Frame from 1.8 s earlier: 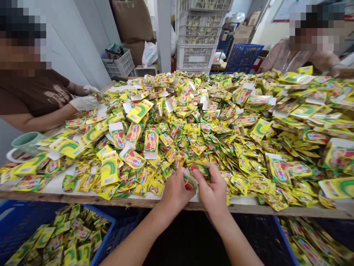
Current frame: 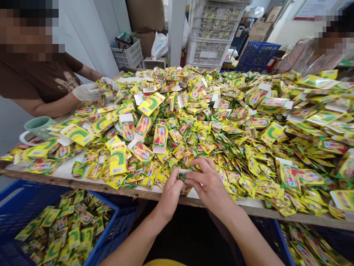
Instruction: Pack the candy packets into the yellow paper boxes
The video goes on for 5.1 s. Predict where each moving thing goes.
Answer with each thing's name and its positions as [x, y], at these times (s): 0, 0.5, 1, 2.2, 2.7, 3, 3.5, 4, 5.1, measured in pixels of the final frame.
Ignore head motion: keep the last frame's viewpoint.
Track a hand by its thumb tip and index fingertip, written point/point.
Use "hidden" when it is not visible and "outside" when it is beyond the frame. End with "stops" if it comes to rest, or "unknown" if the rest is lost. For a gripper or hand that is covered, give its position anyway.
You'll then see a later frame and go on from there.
yellow paper candy box: [183, 181] [184, 185] [186, 188] [186, 185] [120, 190] [65, 236] hidden hidden hidden
yellow paper candy box: [118, 159] [118, 159] [118, 159] [118, 159] [118, 159] [118, 159] [122, 154] [184, 174] [192, 180]
small bunch of candy packets: hidden hidden hidden hidden [229, 141] [246, 145] [222, 196] [222, 196] [207, 183]
left hand: [183, 181]/[187, 178] [182, 183]/[186, 178] [181, 186]/[188, 182] [183, 191]/[190, 183] [115, 186]/[109, 174] unknown
right hand: [188, 179]/[186, 181] [186, 184]/[184, 180] [192, 185]/[189, 182] [194, 188]/[189, 185] [226, 140]/[225, 135] [245, 142]/[241, 144] [227, 208]/[221, 198] [223, 195]/[221, 193] [207, 181]/[210, 190]

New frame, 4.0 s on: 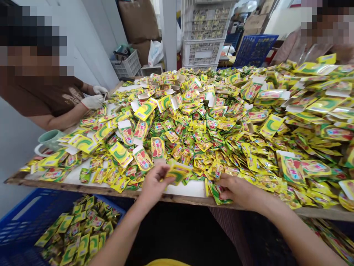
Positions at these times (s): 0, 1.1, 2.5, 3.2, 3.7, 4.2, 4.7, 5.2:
yellow paper candy box: [178, 172] [188, 179] [181, 185] [184, 181] [184, 182] [181, 182] [183, 185] [71, 241]
small bunch of candy packets: [220, 192] [202, 180] hidden hidden hidden hidden hidden hidden
left hand: [176, 177]/[171, 172] [189, 177]/[187, 175] [179, 186]/[187, 177] [181, 176]/[183, 169] [182, 185]/[186, 180] [181, 183]/[184, 175] [183, 185]/[188, 180] [90, 200]/[93, 199]
right hand: [221, 191]/[218, 189] [201, 177]/[205, 186] [190, 184]/[192, 182] [185, 176]/[185, 175] [192, 184]/[184, 177] [189, 182]/[186, 180] [189, 184]/[186, 184] [196, 141]/[193, 132]

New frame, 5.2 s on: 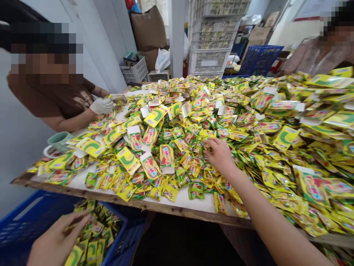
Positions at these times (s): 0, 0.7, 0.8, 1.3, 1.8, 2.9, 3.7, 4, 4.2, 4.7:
yellow paper candy box: [166, 157] [166, 154] [169, 163] [192, 187] [192, 187] [195, 194] [197, 199] [198, 201] [200, 202] [198, 195]
small bunch of candy packets: [208, 143] [209, 147] [209, 149] [213, 143] [208, 136] [200, 183] hidden hidden hidden hidden
left hand: [96, 210]/[99, 208] [165, 157]/[166, 152] [175, 166]/[173, 157] [195, 189]/[193, 178] [197, 190]/[195, 179] [196, 189]/[198, 187] [193, 190]/[201, 187] [197, 196]/[199, 189] [200, 200]/[199, 192] [198, 186]/[199, 179]
right hand: [206, 151]/[203, 141] [207, 151]/[210, 144] [206, 153]/[208, 144] [213, 144]/[210, 143] [210, 140]/[206, 136] [202, 186]/[196, 183] [209, 191]/[204, 187] [207, 201]/[202, 196] [203, 201]/[200, 196] [202, 187]/[201, 185]

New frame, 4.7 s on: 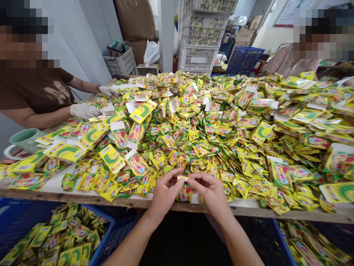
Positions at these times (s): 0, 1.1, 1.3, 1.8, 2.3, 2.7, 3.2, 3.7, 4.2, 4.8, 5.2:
yellow paper candy box: [185, 188] [178, 189] [115, 237] hidden hidden hidden hidden hidden hidden hidden hidden
yellow paper candy box: [137, 164] [137, 164] [137, 164] [136, 163] [145, 165] [175, 177] [184, 184] [199, 190] [196, 185] [182, 186] [185, 188]
small bunch of candy packets: hidden [201, 152] [203, 155] [173, 158] [187, 185] [206, 172] [203, 198] [225, 186] [204, 180] hidden hidden
left hand: [184, 179]/[186, 173] [180, 194]/[182, 179] [118, 232]/[127, 213] [119, 177]/[137, 164] [148, 174]/[148, 156] [178, 187]/[171, 163] [180, 182]/[183, 176] [193, 193]/[201, 188] [201, 188]/[197, 178] [190, 191]/[188, 181] [183, 191]/[188, 182]
right hand: [189, 180]/[187, 178] [203, 157]/[200, 152] [196, 158]/[201, 155] [175, 159]/[176, 154] [188, 186]/[182, 181] [204, 176]/[208, 166] [204, 199]/[205, 188] [224, 183]/[225, 176] [202, 183]/[201, 185] [184, 186]/[180, 186] [184, 188]/[183, 185]

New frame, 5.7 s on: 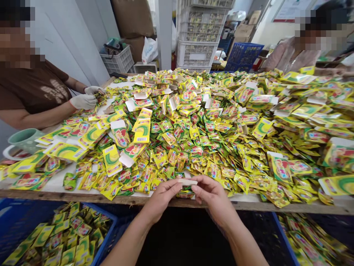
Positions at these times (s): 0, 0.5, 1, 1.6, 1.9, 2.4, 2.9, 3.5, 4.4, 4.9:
yellow paper candy box: [186, 188] [186, 186] [185, 189] [155, 208] hidden hidden hidden hidden hidden hidden
yellow paper candy box: [133, 152] [133, 152] [133, 152] [133, 152] [133, 152] [126, 149] [181, 179] [200, 187] [202, 189] [197, 189]
small bunch of candy packets: hidden hidden hidden [197, 154] [192, 149] [173, 155] [204, 155] [203, 176] hidden hidden
left hand: [184, 185]/[190, 181] [183, 180]/[186, 174] [185, 193]/[192, 187] [152, 202]/[156, 192] [94, 216]/[96, 211] [131, 158]/[121, 149] [177, 170]/[178, 167] [204, 187]/[200, 177] [195, 183]/[201, 180] [196, 182]/[196, 177]
right hand: [193, 185]/[190, 181] [190, 179]/[188, 176] [193, 186]/[189, 185] [196, 155]/[200, 151] [191, 153]/[191, 149] [173, 159]/[175, 154] [196, 160]/[197, 151] [209, 179]/[202, 179] [208, 185]/[205, 183] [203, 183]/[199, 178]

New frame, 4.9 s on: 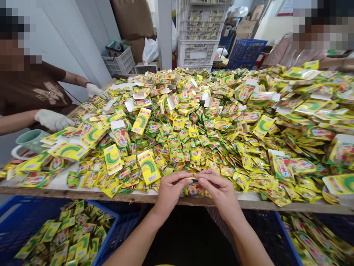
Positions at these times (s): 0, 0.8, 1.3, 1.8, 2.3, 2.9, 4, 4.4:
yellow paper candy box: [193, 186] [199, 187] [68, 222] hidden hidden hidden hidden hidden
yellow paper candy box: [149, 167] [149, 167] [149, 167] [150, 168] [177, 172] [180, 176] [179, 179] [186, 183]
small bunch of candy packets: hidden [233, 179] [219, 179] [185, 184] [205, 173] [194, 169] [181, 176] hidden
left hand: [192, 180]/[193, 175] [197, 194]/[208, 186] [86, 209]/[82, 206] [139, 170]/[159, 158] [177, 168]/[174, 161] [186, 179]/[183, 184] [186, 183]/[188, 174] [184, 183]/[190, 175]
right hand: [199, 180]/[195, 176] [229, 180]/[231, 171] [221, 178]/[220, 181] [190, 181]/[183, 182] [205, 179]/[208, 171] [197, 169]/[197, 164] [183, 176]/[180, 179] [192, 178]/[189, 175]

